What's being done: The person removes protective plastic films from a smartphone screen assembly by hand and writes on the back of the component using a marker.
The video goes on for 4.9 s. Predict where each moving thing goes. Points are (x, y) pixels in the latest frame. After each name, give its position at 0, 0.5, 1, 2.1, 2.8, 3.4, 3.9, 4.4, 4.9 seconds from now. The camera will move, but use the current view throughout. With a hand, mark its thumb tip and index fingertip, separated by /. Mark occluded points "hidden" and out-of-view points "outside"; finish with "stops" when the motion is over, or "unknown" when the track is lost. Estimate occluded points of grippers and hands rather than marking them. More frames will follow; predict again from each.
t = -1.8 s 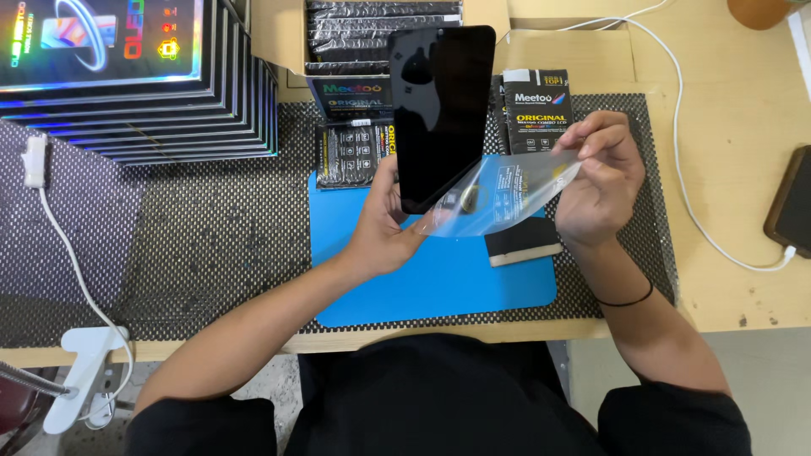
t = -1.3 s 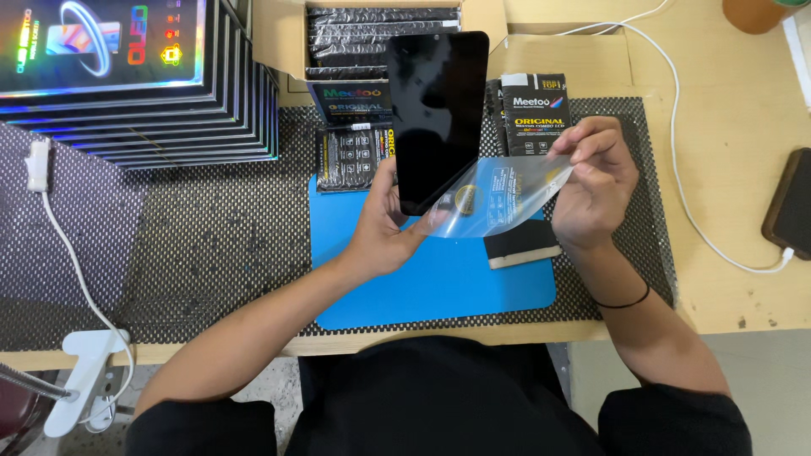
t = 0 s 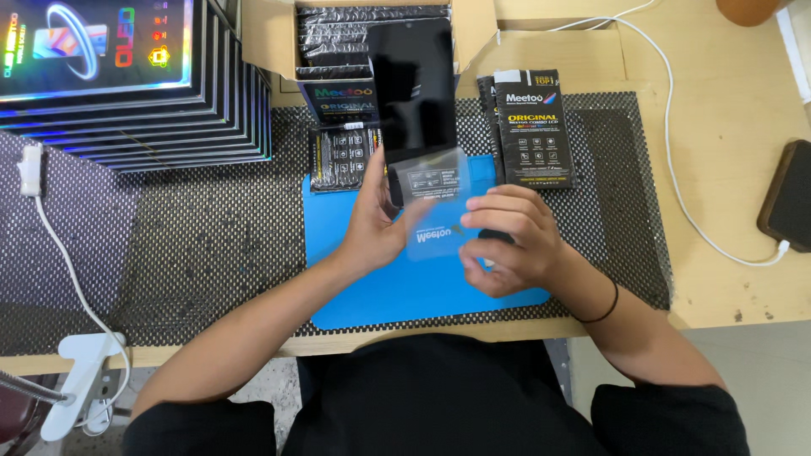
smartphone screen assembly: (416, 111) (470, 202) (445, 214) (439, 215) (454, 171) (443, 151) (447, 132) (444, 127) (440, 127)
clear printed protective film: (435, 205) (483, 190) (455, 195) (446, 184) (466, 171) (454, 152) (458, 160) (460, 179) (441, 195)
left hand: (432, 199)/(403, 132) (431, 220)/(459, 195) (392, 208)/(426, 194) (383, 171)/(418, 187) (401, 166)/(423, 182) (415, 204)/(423, 156) (409, 188)/(411, 157) (398, 194)/(406, 156) (396, 179)/(389, 138)
right hand: (460, 252)/(467, 251) (553, 142)/(559, 156) (519, 155)/(525, 161) (531, 159)/(538, 169) (549, 159)/(555, 168) (543, 130)/(543, 129) (548, 137)/(550, 138) (547, 152)/(551, 153) (522, 191)/(527, 187)

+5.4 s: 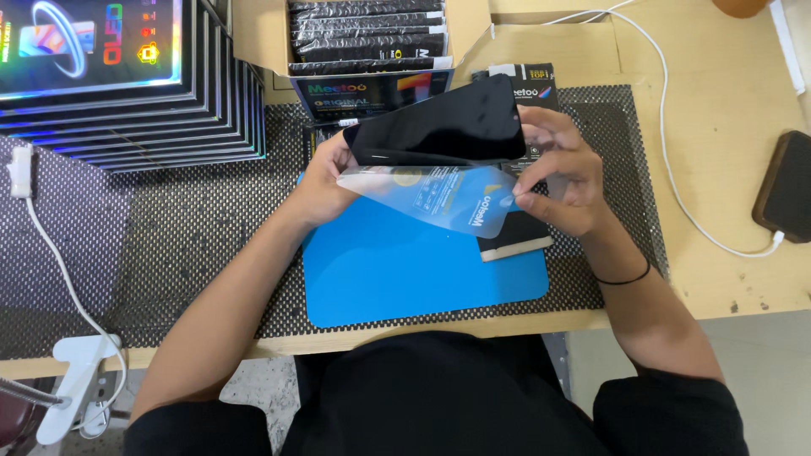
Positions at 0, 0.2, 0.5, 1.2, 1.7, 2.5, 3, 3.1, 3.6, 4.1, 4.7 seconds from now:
smartphone screen assembly: (437, 127) (437, 127) (436, 125) (451, 147) (447, 142) (431, 126) (452, 149) (450, 149) (444, 143) (441, 142) (462, 166)
clear printed protective film: (435, 196) (435, 198) (438, 185) (459, 147) (463, 144) (434, 126) (452, 149) (450, 149) (444, 143) (441, 142) (462, 166)
left hand: (388, 178)/(385, 146) (390, 179)/(387, 146) (390, 184)/(388, 149) (405, 175)/(414, 161) (403, 173)/(413, 149) (392, 167)/(397, 139) (418, 175)/(429, 169) (413, 172)/(426, 164) (399, 172)/(409, 143) (395, 170)/(405, 139) (399, 186)/(419, 171)
right hand: (515, 200)/(518, 195) (517, 201)/(519, 196) (517, 179)/(521, 176) (540, 157)/(543, 162) (549, 149)/(551, 152) (605, 104)/(591, 117) (429, 214)/(418, 190) (434, 207)/(424, 183) (480, 151)/(476, 128) (508, 139)/(499, 111) (524, 152)/(534, 142)

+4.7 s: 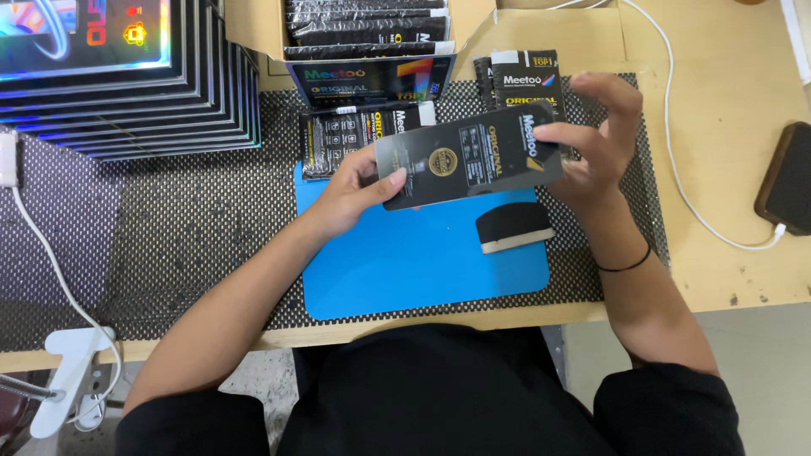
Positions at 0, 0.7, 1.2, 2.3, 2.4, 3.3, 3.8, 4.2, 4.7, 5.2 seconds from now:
smartphone screen assembly: (466, 155) (479, 184) (465, 145) (426, 238) (425, 245) stops
clear printed protective film: (466, 155) (479, 184) (465, 145) (425, 238) stops
black squeegee with felt edge: (514, 227) (514, 227) (514, 227) (514, 227) (503, 228) (457, 285) (455, 286) (453, 284) (437, 292) (435, 291)
left hand: (401, 175)/(420, 160) (420, 222)/(444, 193) (440, 214)/(427, 188) (409, 231)/(378, 207) (416, 211)/(398, 191) (443, 208)/(422, 176) (437, 180)/(425, 178) (432, 179)/(425, 182) (443, 179)/(432, 177) (441, 172)/(434, 174)
right hand: (530, 141)/(541, 130) (517, 136)/(530, 126) (506, 158)/(489, 168) (500, 253)/(498, 207) (501, 253)/(500, 207) (460, 309)/(448, 305) (454, 309)/(445, 304) (453, 309)/(444, 304) (434, 315)/(423, 309) (433, 311)/(421, 304)

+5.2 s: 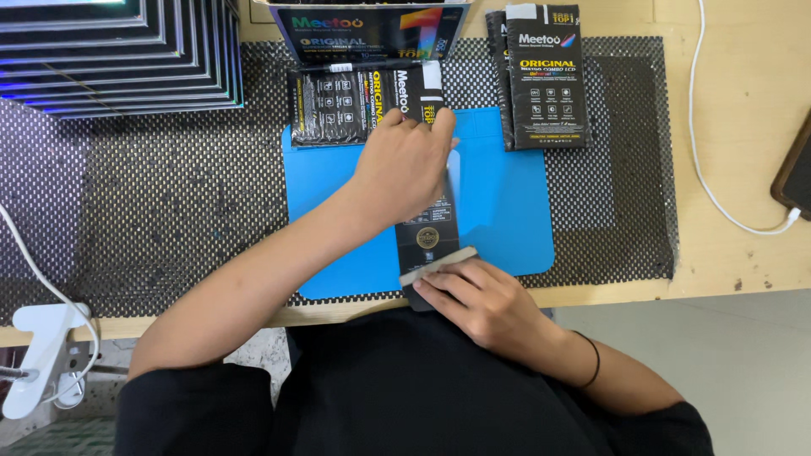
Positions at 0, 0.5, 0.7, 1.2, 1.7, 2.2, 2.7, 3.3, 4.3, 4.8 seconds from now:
smartphone screen assembly: (427, 224) (427, 224) (427, 224) (427, 224) (427, 224) (427, 224) (427, 224) (427, 224) (393, 224) (382, 162)
black squeegee with felt edge: (440, 279) (425, 200) (418, 156) (427, 169) (442, 263) (442, 188) (410, 175) (452, 161) (506, 158) (506, 158)
left hand: (447, 144)/(439, 145) (405, 115)/(388, 125) (397, 133)/(384, 143) (393, 160)/(385, 162) (403, 178)/(385, 173) (394, 162)/(381, 167) (375, 133)/(361, 144) (387, 148)/(373, 147) (400, 151)/(378, 192) (333, 89)/(367, 114)
right hand: (434, 296)/(421, 287) (449, 216)/(405, 195) (420, 160)/(410, 161) (434, 168)/(419, 153) (440, 253)/(424, 264) (448, 179)/(427, 176) (421, 167)/(387, 180) (459, 151)/(443, 147) (435, 209)/(390, 182) (422, 210)/(407, 200)

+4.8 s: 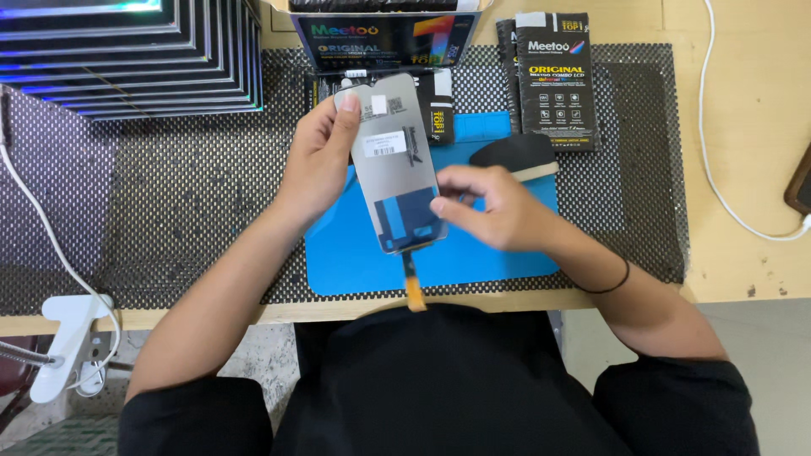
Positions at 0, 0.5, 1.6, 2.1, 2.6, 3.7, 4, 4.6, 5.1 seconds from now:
smartphone screen assembly: (394, 162) (445, 88) (457, 88) (486, 73) (555, 32) (479, 68) (430, 143) (423, 184) (385, 148)
left hand: (350, 91)/(381, 115) (448, 208)/(452, 191) (442, 203)/(454, 202) (435, 192)/(455, 190) (462, 228)/(468, 169) (461, 234)/(483, 234) (446, 211)/(464, 226) (433, 204)/(435, 204) (342, 143)/(349, 129)
right hand: (432, 208)/(418, 199) (473, 158)/(460, 152) (476, 154)/(459, 147) (497, 140)/(484, 126) (572, 78)/(554, 69) (499, 123)/(484, 122) (462, 176)/(446, 182) (453, 183)/(447, 215) (435, 197)/(460, 124)

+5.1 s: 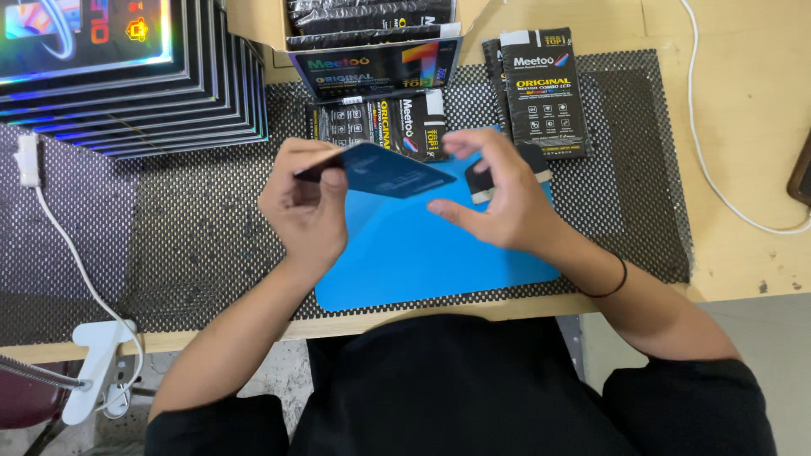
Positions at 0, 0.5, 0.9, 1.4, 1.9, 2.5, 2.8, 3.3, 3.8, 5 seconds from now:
smartphone screen assembly: (378, 168) (433, 155) (429, 157) (428, 152) (434, 204) (437, 227) (435, 209) (445, 180) (445, 191) (428, 176)
left hand: (336, 167)/(343, 154) (362, 159)/(373, 158) (352, 158)/(376, 159) (367, 152)/(384, 153) (404, 189)/(428, 186) (426, 205)/(440, 205) (432, 208)/(431, 175) (425, 200)/(427, 202) (428, 216)/(430, 214) (345, 160)/(313, 100)
right hand: (429, 211)/(448, 142) (476, 135)/(487, 136) (494, 138)/(488, 146) (490, 136)/(487, 140) (449, 210)/(440, 214) (431, 221)/(429, 224) (434, 214)/(430, 212) (443, 188)/(435, 181) (447, 184)/(444, 195) (472, 190)/(474, 196)

